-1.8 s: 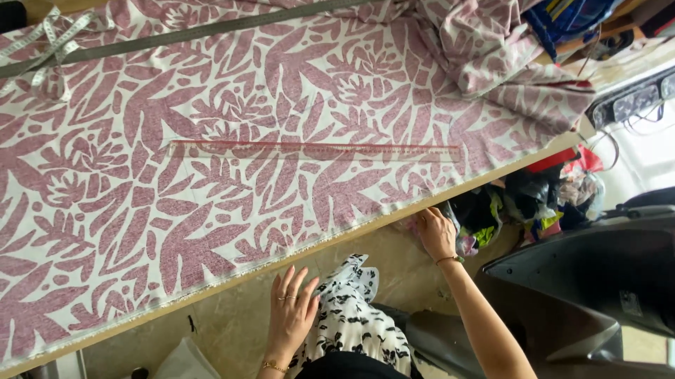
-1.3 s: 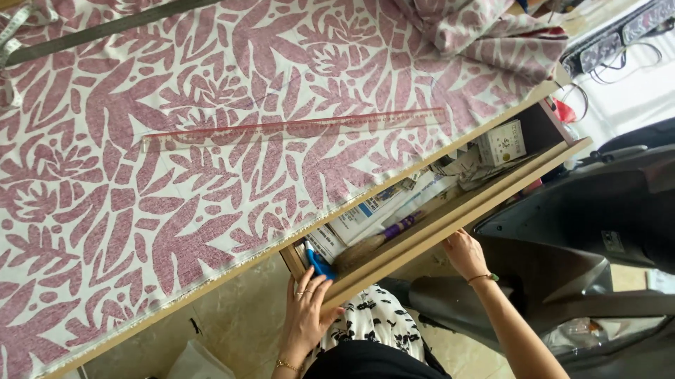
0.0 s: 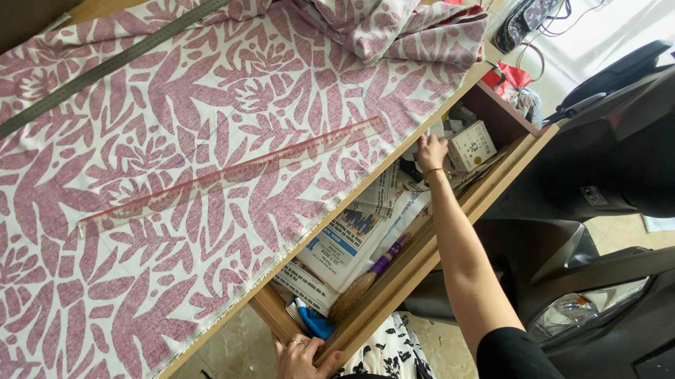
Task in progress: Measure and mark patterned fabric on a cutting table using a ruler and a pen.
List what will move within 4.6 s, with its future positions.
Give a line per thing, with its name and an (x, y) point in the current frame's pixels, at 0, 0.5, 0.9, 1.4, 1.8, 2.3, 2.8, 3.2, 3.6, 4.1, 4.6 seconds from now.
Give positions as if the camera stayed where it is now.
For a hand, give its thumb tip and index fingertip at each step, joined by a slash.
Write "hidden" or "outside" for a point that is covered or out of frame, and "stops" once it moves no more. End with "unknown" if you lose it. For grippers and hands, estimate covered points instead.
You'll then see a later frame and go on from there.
wooden drawer: (403, 226) (405, 220) (412, 218) (415, 222) (417, 221) (407, 241) stops
yellow and white pack of pens: hidden hidden hidden hidden hidden (422, 222) (337, 283) (337, 309) (326, 327) (326, 325) (332, 327)
left hand: (337, 350)/(322, 347) (340, 346)/(325, 334) (335, 346)/(333, 341) (338, 346)/(337, 343) (349, 342)/(342, 336) (357, 305)/(347, 285) (355, 312)/(345, 277) (349, 340)/(346, 300) (342, 346)/(343, 305) stops
right hand: (421, 136)/(424, 143) (438, 123)/(440, 120) (444, 109)/(456, 109) (442, 106)/(447, 103) (439, 129)/(448, 115) (407, 270)/(404, 251) (369, 322)/(362, 283) (339, 319)/(336, 310) (342, 353)/(336, 346) (338, 351)/(333, 340) (334, 343)/(331, 314)

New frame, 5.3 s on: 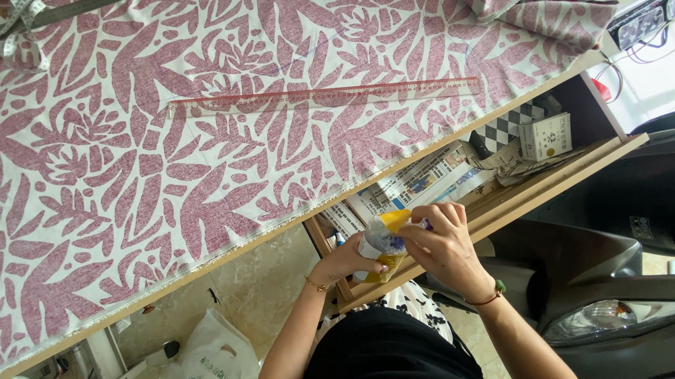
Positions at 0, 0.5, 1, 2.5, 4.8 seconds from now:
yellow and white pack of pens: (384, 244) (384, 249) (402, 251) (416, 227) hidden
thin blue pen: hidden hidden hidden (487, 275) (340, 189)
left hand: (383, 269)/(391, 241) (389, 278)/(395, 249) (395, 274)/(405, 247) (423, 237)/(419, 224) unknown
right hand: (404, 243)/(399, 234) (395, 253)/(395, 244) (426, 241)/(427, 234) (525, 238)/(511, 239) (333, 168)/(330, 172)

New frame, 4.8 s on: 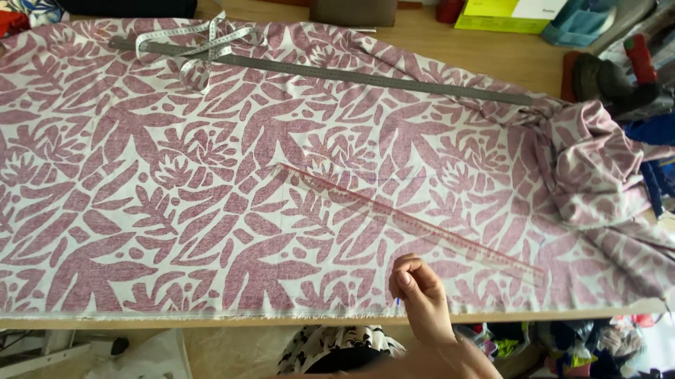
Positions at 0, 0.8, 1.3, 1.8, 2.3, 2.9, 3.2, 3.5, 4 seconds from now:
clear ruler with red edge: (406, 223) (406, 223) (406, 223) (406, 223) (406, 223) (442, 217) (433, 216) (434, 221) (408, 252)
thin blue pen: (399, 298) (308, 258) (247, 246) (295, 258) (275, 268) (492, 252) (521, 239) (515, 238) (504, 236)
right hand: (401, 277)/(397, 278) (316, 255)/(311, 253) (243, 251)/(232, 243) (285, 263)/(276, 254) (271, 274)/(262, 258) (443, 232)/(450, 216) (466, 228)/(474, 215) (466, 234)/(468, 233) (454, 255)/(459, 244)

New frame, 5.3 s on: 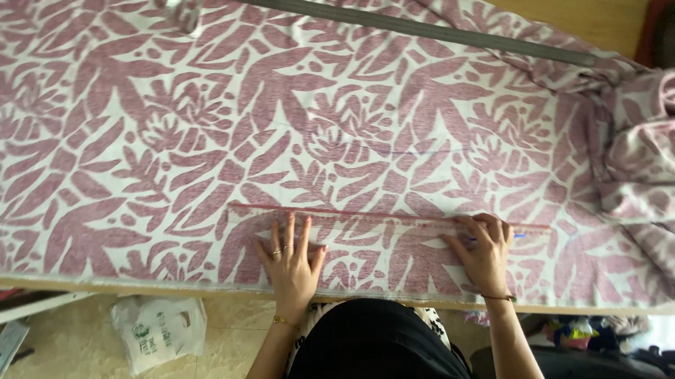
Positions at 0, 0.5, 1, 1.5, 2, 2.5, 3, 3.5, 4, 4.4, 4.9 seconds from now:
clear ruler with red edge: (388, 222) (390, 222) (391, 218) (392, 217) (387, 216) (381, 219) (383, 215) (392, 214) (394, 220) (397, 222) (399, 243)
thin blue pen: (504, 236) (497, 236) (481, 220) (400, 246) (362, 191) (295, 194) (377, 210) (392, 199) (464, 206) (525, 217) (491, 264)
left hand: (328, 248)/(309, 218) (328, 247)/(309, 217) (329, 246)/(308, 217) (327, 245)/(304, 217) (329, 239)/(307, 219) (349, 257)/(329, 221) (352, 254)/(333, 215) (396, 260)/(389, 220) (413, 261)/(408, 225) (414, 249)/(416, 221) (407, 246)/(403, 238)
right hand: (446, 237)/(459, 219) (446, 235)/(460, 217) (472, 216)/(483, 213) (390, 210)/(382, 210) (336, 196)/(320, 203) (280, 205)/(282, 200) (359, 214)/(364, 210) (376, 207)/(380, 202) (447, 212)/(451, 209) (499, 221)/(504, 220) (494, 266)/(496, 253)

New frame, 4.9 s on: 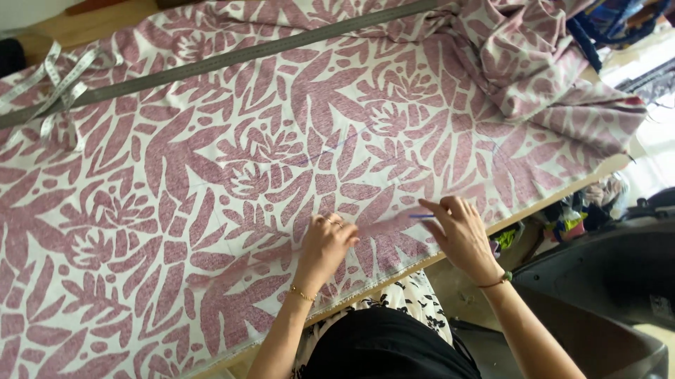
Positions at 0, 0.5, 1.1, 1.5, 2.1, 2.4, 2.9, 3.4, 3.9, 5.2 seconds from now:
clear ruler with red edge: (343, 240) (388, 212) (392, 229) (393, 226) (399, 238) (397, 239) (391, 224) (335, 240) (272, 249) (283, 245)
thin blue pen: (426, 216) (428, 280) (421, 198) (405, 184) (390, 161) (410, 193) (421, 282) (406, 213) (415, 176) (344, 197)
left hand: (359, 238)/(353, 232) (396, 231)/(374, 182) (400, 232)/(375, 182) (399, 233)/(374, 183) (397, 232)/(376, 181) (398, 234)/(376, 181) (393, 221)/(364, 179) (257, 269)/(260, 258) (234, 288)/(227, 285) (232, 280)/(227, 281)
right hand: (428, 216)/(425, 204) (419, 281)/(422, 286) (415, 197)/(409, 194) (398, 181)/(396, 178) (383, 168)/(387, 170) (398, 192)/(399, 193) (413, 286)/(421, 251) (386, 235)/(378, 209) (413, 167)/(400, 165) (339, 198)/(337, 197)

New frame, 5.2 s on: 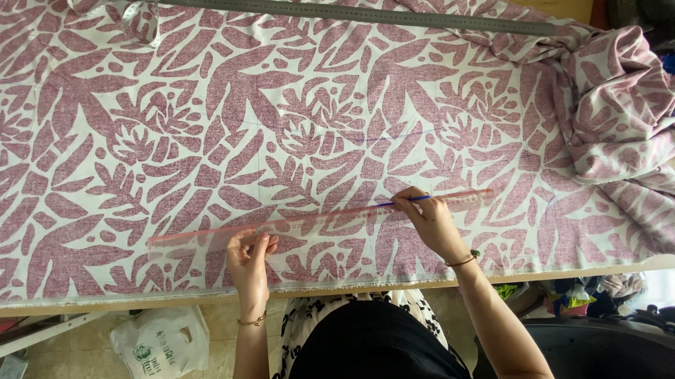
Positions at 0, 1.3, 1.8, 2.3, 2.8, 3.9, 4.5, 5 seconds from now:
thin blue pen: (405, 201) (403, 197) (460, 192) (403, 202) (413, 227) (349, 236) (334, 194) (323, 165)
left hand: (264, 234)/(258, 233) (263, 233)/(257, 232) (263, 233)/(258, 233) (263, 234)/(258, 234) (241, 232)/(241, 229) (316, 198)/(313, 194) (317, 196)/(315, 194) (315, 195)/(308, 193)
right hand: (400, 201)/(397, 199) (401, 196)/(398, 196) (451, 190)/(447, 192) (399, 200)/(401, 204) (402, 228)/(402, 223) (347, 229)/(342, 219) (334, 192)/(332, 191) (323, 163)/(327, 168)

